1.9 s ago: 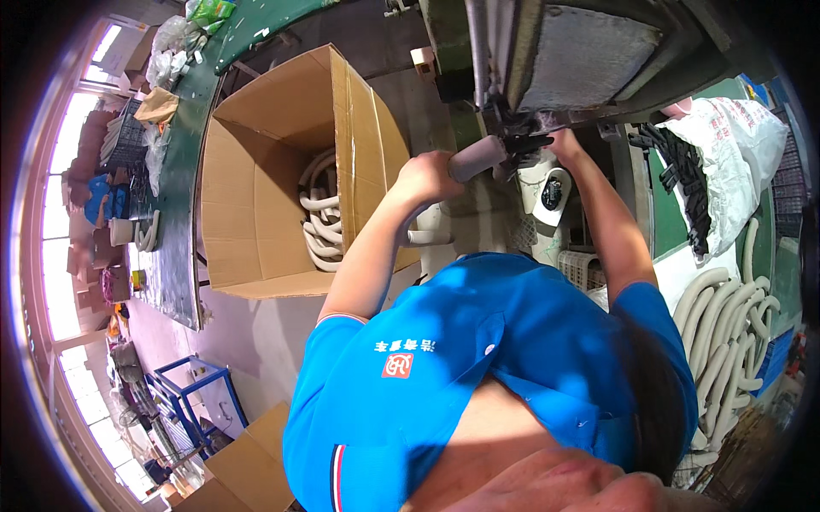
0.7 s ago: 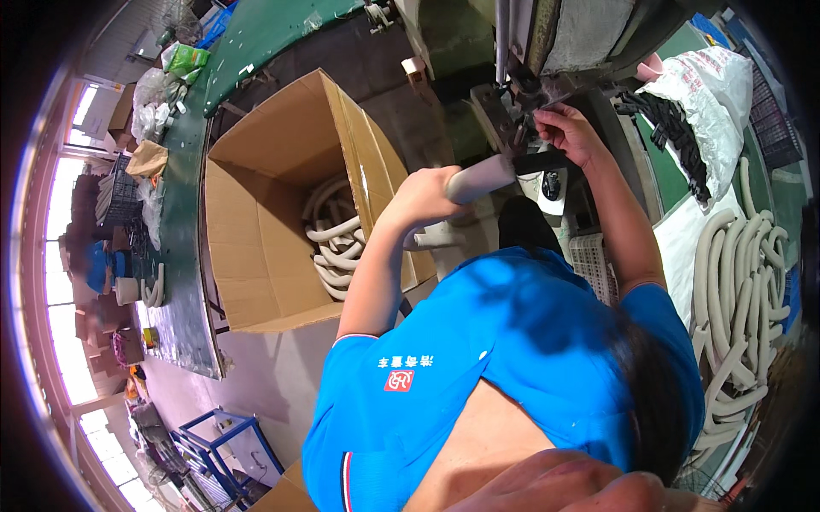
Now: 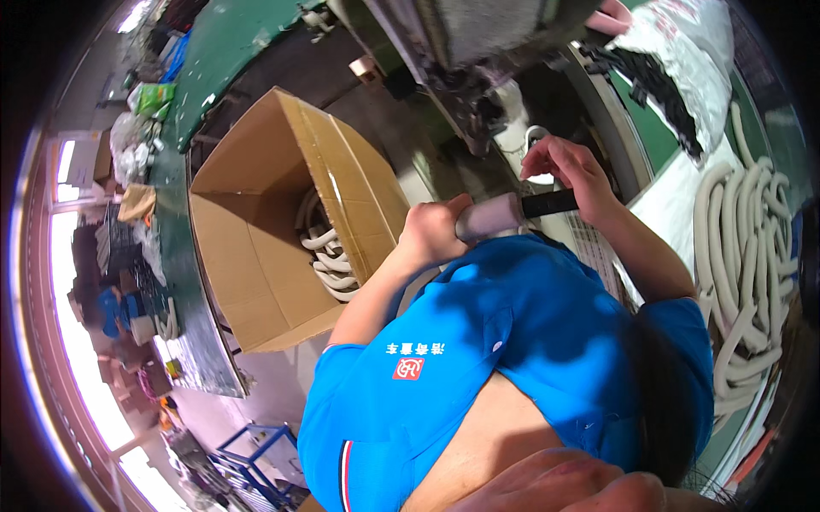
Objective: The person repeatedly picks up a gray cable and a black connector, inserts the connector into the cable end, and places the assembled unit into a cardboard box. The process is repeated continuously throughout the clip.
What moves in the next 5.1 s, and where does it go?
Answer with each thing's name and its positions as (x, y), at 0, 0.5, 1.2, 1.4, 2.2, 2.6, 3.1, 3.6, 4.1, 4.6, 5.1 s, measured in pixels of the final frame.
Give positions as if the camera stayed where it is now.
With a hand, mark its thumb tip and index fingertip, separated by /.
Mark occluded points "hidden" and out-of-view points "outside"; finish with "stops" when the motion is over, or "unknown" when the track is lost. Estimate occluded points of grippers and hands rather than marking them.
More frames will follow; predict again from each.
gray curved padded tube: (484, 219) (542, 248) (563, 204) (580, 161) (620, 193) (606, 183) (579, 169) (544, 192) (538, 197) (519, 226) (446, 148)
black plastic connector: hidden hidden hidden hidden hidden hidden hidden hidden (606, 138) (563, 176) (485, 112)
left hand: (470, 239)/(470, 216) (531, 255)/(530, 236) (462, 188)/(441, 165) (593, 193)/(575, 120) (622, 226)/(607, 172) (618, 210)/(600, 157) (582, 195)/(572, 154) (553, 212)/(538, 188) (542, 219)/(533, 194) (520, 249)/(510, 221) (451, 177)/(435, 144)
right hand: (552, 144)/(526, 168) (565, 203)/(567, 237) (563, 201)/(552, 188) (552, 225)/(538, 197) (615, 186)/(638, 172) (610, 194)/(624, 154) (624, 124)/(617, 121) (631, 89)/(644, 91) (614, 124)/(595, 131) (558, 137)/(559, 157) (472, 76)/(468, 63)

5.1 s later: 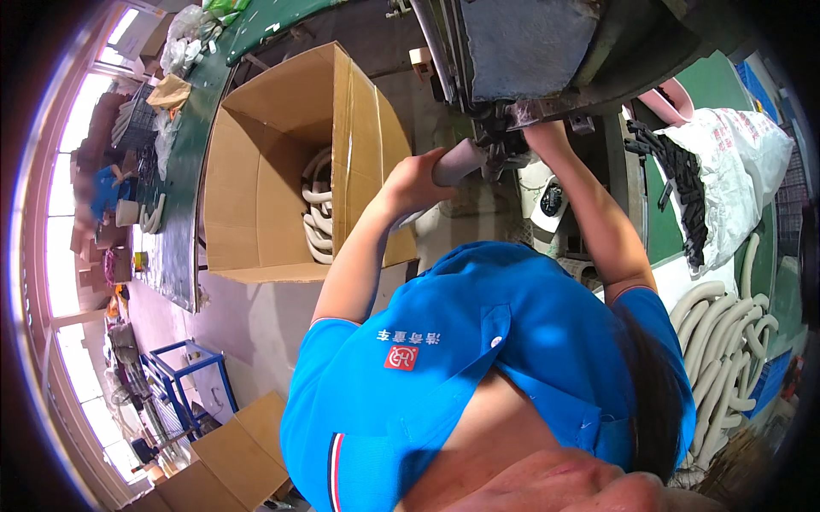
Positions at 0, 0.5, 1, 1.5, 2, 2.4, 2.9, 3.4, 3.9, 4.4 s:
gray curved padded tube: (456, 164) (477, 164) (473, 166) (466, 164) (417, 211) (469, 284) (389, 265) (208, 254) hidden hidden
black plastic connector: hidden hidden hidden hidden hidden hidden (458, 227) (177, 126) hidden hidden
black plastic connector: (507, 145) (531, 144) (528, 145) (522, 137) (475, 180) (523, 281) (514, 276) (318, 174) hidden hidden
left hand: (449, 192)/(448, 157) (462, 189)/(462, 164) (459, 193)/(455, 169) (449, 199)/(454, 171) (412, 236)/(418, 209) (457, 299)/(468, 269) (458, 293)/(464, 268) (268, 224)/(265, 211) (423, 227)/(436, 209) (508, 249)/(527, 234)
right hand: (508, 108)/(511, 94) (533, 124)/(532, 121) (522, 140)/(524, 134) (528, 130)/(529, 129) (525, 127)/(520, 131) (524, 255)/(525, 269) (499, 258)/(509, 270) (420, 225)/(416, 184) (617, 334)/(630, 328) (652, 382)/(667, 383)

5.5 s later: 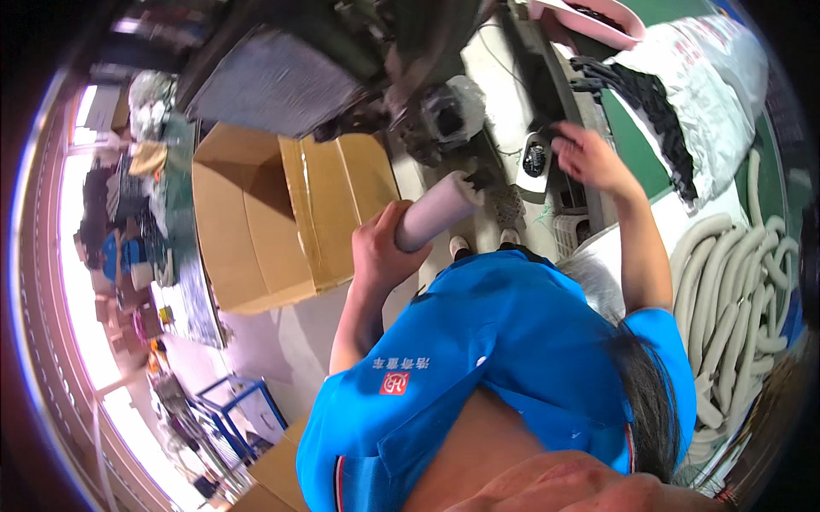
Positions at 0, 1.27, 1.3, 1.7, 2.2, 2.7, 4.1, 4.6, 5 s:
gray curved padded tube: (433, 214) (406, 243) (404, 243) (393, 179) (394, 163) (398, 150) (378, 227) (412, 263) (432, 233)
black plastic connector: (551, 133) (452, 217) (450, 219) (435, 142) (445, 127) (475, 108) (430, 195) (326, 184) (250, 181)
left hand: (423, 239)/(413, 210) (392, 261)/(388, 240) (392, 260)/(387, 239) (386, 201)/(375, 183) (385, 191)/(380, 167) (381, 181)/(379, 162) (372, 250)/(369, 229) (403, 265)/(403, 245) (323, 220)/(315, 209)
right hand: (562, 139)/(554, 138) (452, 201)/(443, 213) (451, 199)/(441, 211) (439, 111)/(443, 125) (444, 107)/(445, 96) (453, 111)/(455, 111) (450, 126)/(445, 130) (445, 241)/(451, 253) (550, 180)/(549, 169)

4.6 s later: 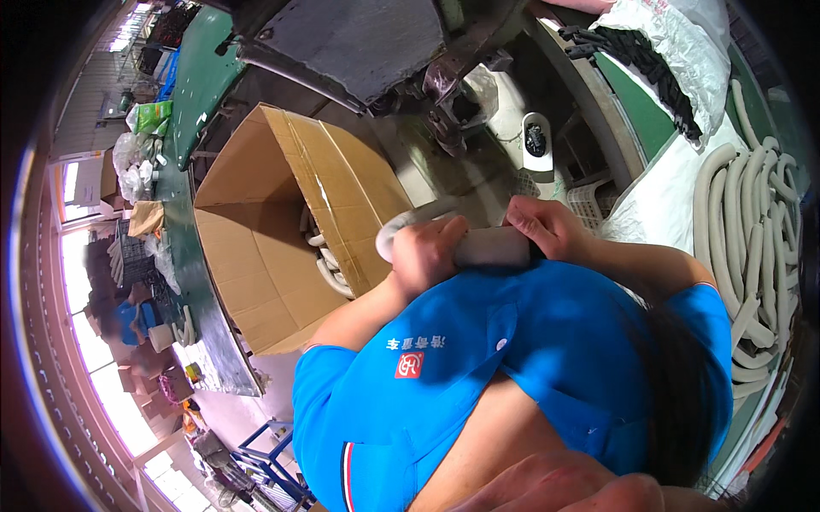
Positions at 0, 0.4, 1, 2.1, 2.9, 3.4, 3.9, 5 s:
gray curved padded tube: (477, 247) (481, 217) (549, 199) (551, 187) (513, 187) (515, 192) (522, 236) (420, 142)
black plastic connector: (363, 185) (274, 197) hidden hidden hidden hidden hidden hidden
black plastic connector: hidden hidden hidden hidden hidden (567, 109) (553, 191) (452, 112)
left hand: (463, 254)/(461, 232) (365, 226)/(352, 217) (574, 210)/(546, 94) (563, 235)/(543, 133) (535, 213)/(522, 171) (532, 205)/(519, 175) (531, 257)/(526, 224) (427, 169)/(415, 142)
right hand: (513, 213)/(514, 229) (586, 139)/(577, 133) (516, 274)/(506, 240) (549, 213)/(571, 147) (569, 54)/(567, 49) (572, 88)/(559, 90) (562, 170)/(548, 165) (452, 81)/(458, 97)

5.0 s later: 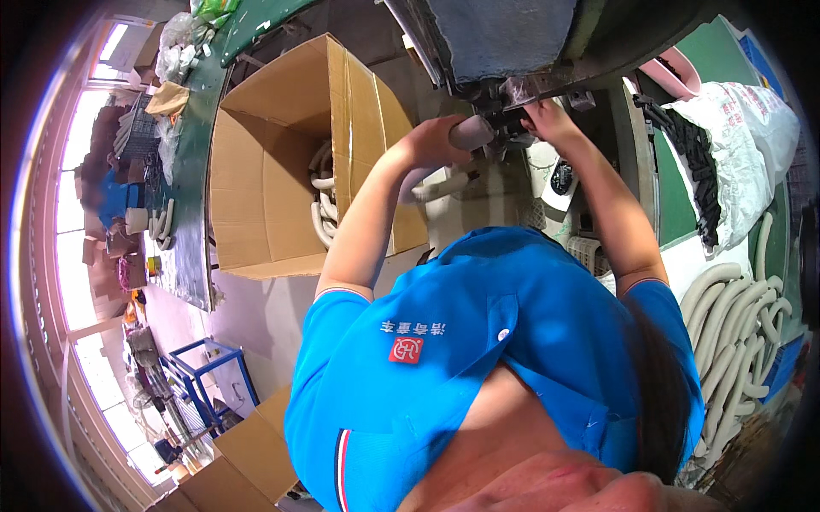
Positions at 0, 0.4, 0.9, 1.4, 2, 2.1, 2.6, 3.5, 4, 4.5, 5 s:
gray curved padded tube: (468, 134) (473, 145) (477, 145) (459, 154) (368, 229) (373, 228) (372, 239) (301, 260) (323, 204) hidden hidden
black plastic connector: hidden hidden hidden hidden (446, 204) (454, 202) (456, 200) (350, 116) hidden hidden hidden
black plastic connector: (507, 120) (526, 120) (539, 123) (526, 125) (393, 145) (400, 146) (386, 161) (193, 235) hidden hidden hidden
left hand: (463, 161)/(463, 132) (453, 172)/(451, 137) (453, 167)/(452, 146) (432, 181)/(431, 157) (376, 228)/(364, 207) (382, 228)/(370, 208) (387, 247)/(371, 231) (273, 264)/(254, 260) (316, 218)/(296, 196) (352, 239)/(343, 220) (395, 241)/(393, 218)
right hand: (521, 93)/(519, 110) (517, 124)/(521, 125) (537, 127)/(536, 121) (538, 110)/(541, 105) (517, 138)/(526, 126) (517, 144)/(528, 132) (515, 75)/(519, 71) (532, 123)/(520, 103) (530, 110)/(529, 111) (510, 109)/(511, 114) (538, 119)/(555, 112)

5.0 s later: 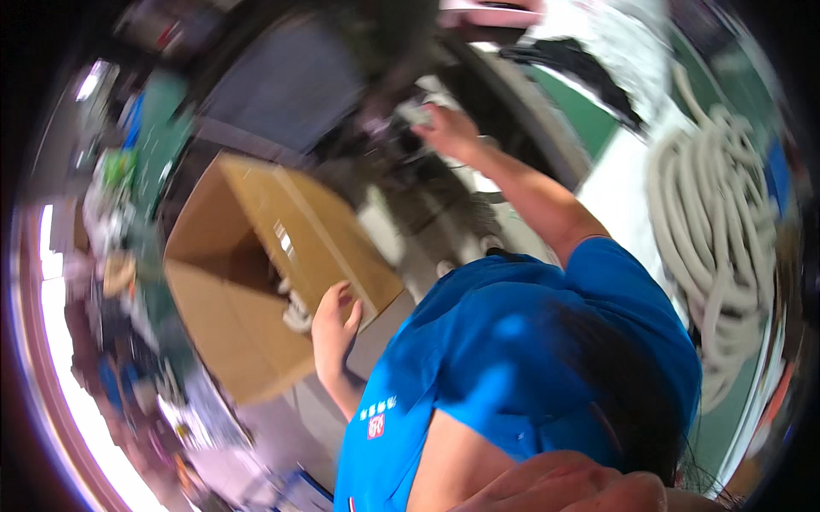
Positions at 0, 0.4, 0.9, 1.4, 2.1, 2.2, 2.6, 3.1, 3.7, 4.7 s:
gray curved padded tube: hidden (664, 346) (627, 312) (543, 163) (446, 219) (434, 230) (411, 243) (395, 246) (356, 192) (355, 188)
black plastic connector: hidden hidden hidden hidden (613, 122) (583, 120) (483, 181) (442, 201) (400, 150) (421, 129)
left hand: (360, 303)/(348, 284) (387, 262)/(382, 245) (520, 244)/(527, 221) (504, 208)/(498, 181) (450, 252)/(435, 219) (442, 258)/(426, 226) (424, 265)/(407, 237) (412, 265)/(396, 241) (374, 214)/(362, 198) (373, 207)/(364, 194)
right hand: (421, 128)/(433, 113) (655, 245)/(669, 237) (607, 280)/(618, 268) (607, 119)/(609, 124) (605, 127)/(610, 131) (581, 132)/(580, 129) (488, 170)/(466, 174) (434, 167)/(434, 186) (395, 119)/(398, 120) (421, 127)/(416, 120)

